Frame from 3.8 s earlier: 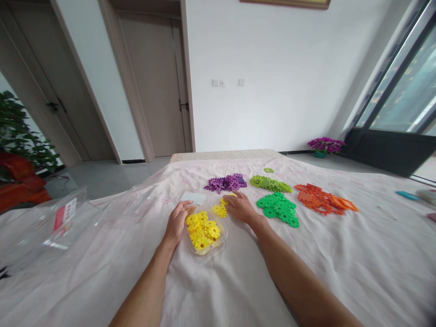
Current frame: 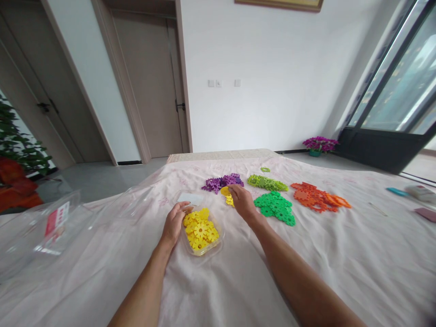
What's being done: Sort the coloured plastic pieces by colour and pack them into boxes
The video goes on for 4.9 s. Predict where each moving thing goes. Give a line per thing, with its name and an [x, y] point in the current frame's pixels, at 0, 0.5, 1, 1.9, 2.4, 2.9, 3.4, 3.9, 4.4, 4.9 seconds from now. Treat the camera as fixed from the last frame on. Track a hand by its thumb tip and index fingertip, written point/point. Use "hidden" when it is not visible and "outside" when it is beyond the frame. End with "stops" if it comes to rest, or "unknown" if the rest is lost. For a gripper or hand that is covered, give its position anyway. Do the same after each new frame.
clear plastic box of yellow pieces: [203, 234] [203, 234] [203, 234] [202, 234] [203, 234] [203, 234] [202, 234] [201, 218] [206, 220] [210, 222]
yellow plastic gear piece: [225, 192] [200, 216] hidden hidden hidden hidden hidden hidden hidden hidden
yellow plastic gear piece: [230, 200] [229, 197] [228, 198] [204, 203] [198, 217] hidden hidden hidden hidden hidden
yellow plastic gear piece: hidden hidden hidden [242, 206] [240, 207] [238, 206] [202, 219] hidden hidden hidden
left hand: [187, 211]/[189, 204] [187, 212]/[189, 204] [187, 212]/[189, 204] [189, 209]/[190, 204] [187, 212]/[189, 204] [187, 212]/[189, 204] [189, 209]/[190, 204] [176, 208]/[179, 203] [178, 209]/[185, 211] [183, 207]/[189, 206]
right hand: [230, 189]/[226, 188] [229, 196]/[225, 191] [230, 203]/[229, 202] [212, 199]/[207, 198] [240, 202]/[243, 201] [240, 207]/[242, 202] [212, 206]/[212, 201] [221, 209]/[220, 210] [222, 200]/[223, 206] [222, 200]/[219, 206]

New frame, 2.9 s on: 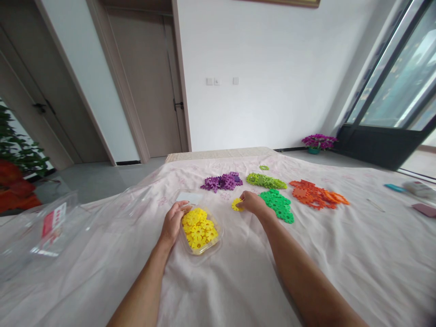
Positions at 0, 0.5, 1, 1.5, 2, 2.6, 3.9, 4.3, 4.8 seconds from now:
clear plastic box of yellow pieces: [202, 233] [201, 233] [200, 217] [205, 219] [208, 221] [209, 229] stops
clear lid with brown label: [189, 196] [189, 196] [189, 196] [189, 196] [189, 196] [189, 196] [205, 213] [211, 215] [210, 220]
yellow plastic gear piece: [237, 204] [200, 218] hidden hidden hidden hidden hidden hidden hidden
left hand: [185, 212]/[187, 204] [188, 209]/[188, 204] [175, 208]/[178, 203] [176, 209]/[183, 210] [182, 206]/[188, 206] [184, 208]/[188, 205] [200, 197]/[202, 194] [205, 198]/[206, 196] [185, 212]/[184, 222]
right hand: [239, 206]/[241, 200] [210, 205]/[210, 200] [220, 207]/[218, 208] [220, 199]/[222, 204] [221, 199]/[218, 204] [228, 193]/[223, 200] [232, 202]/[224, 202] [232, 207]/[228, 207] [233, 214]/[230, 207]

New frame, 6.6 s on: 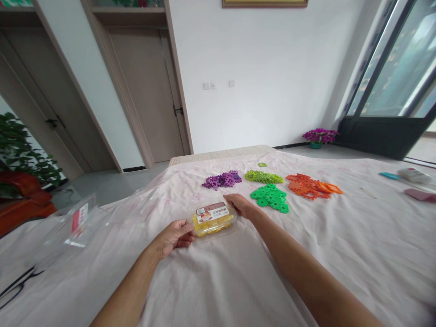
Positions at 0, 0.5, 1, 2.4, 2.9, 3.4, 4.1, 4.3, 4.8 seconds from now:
clear plastic box of yellow pieces: [213, 223] [213, 222] [213, 224] [188, 186] [185, 183] stops
clear lid with brown label: [213, 213] [213, 212] [212, 214] [186, 181] [184, 177] stops
clear lid with red label: hidden hidden hidden hidden hidden hidden [159, 201] [165, 203] [151, 205]
empty clear plastic box: hidden hidden hidden [145, 203] [145, 203] [147, 197] [150, 203] [157, 205] [149, 208]
left hand: [195, 223]/[191, 230] [197, 224]/[191, 229] [197, 221]/[188, 214] [187, 196]/[190, 188] [186, 194]/[185, 180] [155, 200]/[146, 192] [157, 202]/[155, 209] [163, 203]/[161, 209] [146, 197]/[142, 204]
right hand: [223, 199]/[226, 203] [223, 199]/[225, 203] [233, 197]/[234, 205] [240, 204]/[240, 207] stops

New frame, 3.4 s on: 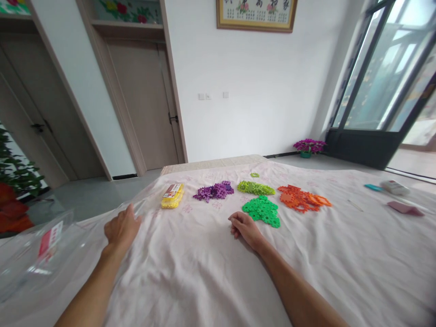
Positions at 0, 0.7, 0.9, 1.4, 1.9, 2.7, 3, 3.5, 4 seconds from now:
clear lid with red label: hidden [144, 216] [150, 219] [136, 220] [141, 215] [141, 210] [117, 200] [150, 220] [170, 226]
empty clear plastic box: [131, 212] [134, 219] [141, 221] [133, 224] [139, 221] [136, 224] [136, 224] [147, 221] [173, 228]
left hand: [140, 215]/[132, 206] [142, 218]/[139, 226] [148, 219]/[146, 226] [131, 213]/[126, 220] [138, 215]/[132, 228] [137, 212]/[137, 226] [115, 208]/[119, 210] [153, 228]/[147, 220] [168, 232]/[170, 222]

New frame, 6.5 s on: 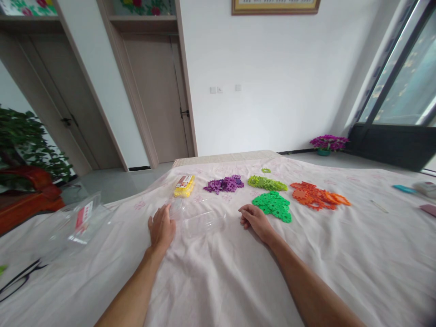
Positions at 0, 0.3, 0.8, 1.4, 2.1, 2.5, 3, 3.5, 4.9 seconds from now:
clear lid with red label: [172, 208] [164, 206] [182, 192] [242, 171] [235, 172] [231, 178] [227, 190] [209, 182] [204, 188]
empty clear plastic box: [200, 221] [200, 221] [200, 221] [199, 218] [195, 214] [190, 215] [183, 214] [170, 214] [159, 210]
pile of purple plastic pieces: [224, 184] [224, 184] [224, 184] [224, 184] [225, 183] [224, 186] [221, 203] [219, 205] [216, 206]
left hand: [168, 219]/[170, 204] [162, 210]/[165, 201] [175, 196]/[182, 187] [206, 223]/[215, 220] [203, 219]/[204, 224] [198, 218]/[200, 220] [181, 219]/[186, 222] [165, 220]/[173, 219] [158, 215]/[165, 209]
right hand: [241, 211]/[241, 213] [241, 211]/[240, 214] [207, 224]/[197, 198] [249, 175]/[245, 172] [242, 174]/[239, 172] [242, 180]/[234, 179] [239, 195]/[233, 196] [226, 182]/[218, 182] [216, 187]/[208, 188]

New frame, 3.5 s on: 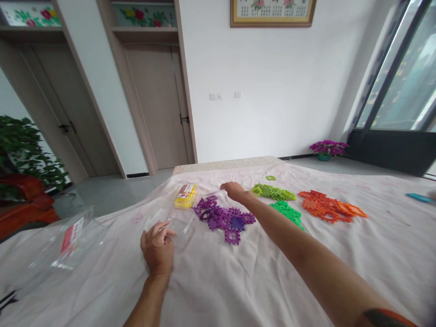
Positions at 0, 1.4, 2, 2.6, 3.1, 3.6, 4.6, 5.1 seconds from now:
clear lid with red label: [213, 193] [207, 199] [244, 193] [246, 214] [253, 207] [241, 216] [251, 214] [257, 214]
empty clear plastic box: [170, 230] [158, 226] [165, 225] [165, 225] [165, 225] [165, 225] [173, 227] [179, 239]
pile of purple plastic pieces: [224, 218] [221, 220] [227, 221] [233, 227] [234, 236] [234, 243] [230, 242] [230, 242]
left hand: [165, 239]/[174, 237] [157, 233]/[165, 225] [205, 223]/[203, 210] [221, 214]/[222, 211] [224, 213]/[223, 210] [229, 215]/[234, 217] [202, 220]/[200, 211] [166, 221]/[166, 215]
right hand: [231, 193]/[222, 192] [220, 198]/[212, 199] [257, 197]/[252, 192] [257, 215]/[248, 211] [268, 212]/[259, 206] [255, 218]/[246, 214] [245, 217]/[242, 218] [229, 221]/[233, 221]

